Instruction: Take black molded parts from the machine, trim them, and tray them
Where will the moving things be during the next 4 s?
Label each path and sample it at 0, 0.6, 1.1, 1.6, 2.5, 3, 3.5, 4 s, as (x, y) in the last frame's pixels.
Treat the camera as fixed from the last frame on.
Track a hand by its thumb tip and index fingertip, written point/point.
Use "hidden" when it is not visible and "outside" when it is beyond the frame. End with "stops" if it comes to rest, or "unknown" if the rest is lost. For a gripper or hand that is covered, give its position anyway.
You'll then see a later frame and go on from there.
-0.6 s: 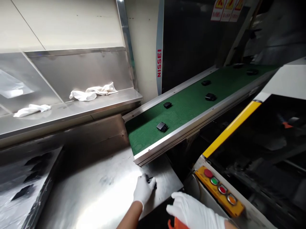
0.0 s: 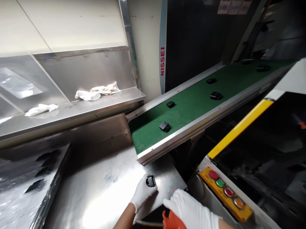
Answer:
red air blow gun: (173, 221) outside outside outside outside outside outside outside
black molded plastic part: (151, 181) (122, 216) outside outside outside outside outside hidden
left hand: (155, 189)/(153, 182) (124, 212)/(124, 208) outside outside outside outside outside unknown
right hand: (168, 227)/(169, 214) outside/(163, 225) outside outside outside outside outside outside

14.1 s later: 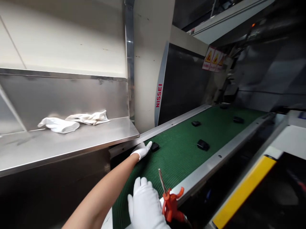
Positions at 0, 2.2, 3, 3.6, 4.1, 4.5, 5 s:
black molded plastic part: (153, 146) hidden outside outside outside outside outside
right hand: (141, 197)/(144, 187) outside outside outside outside outside outside

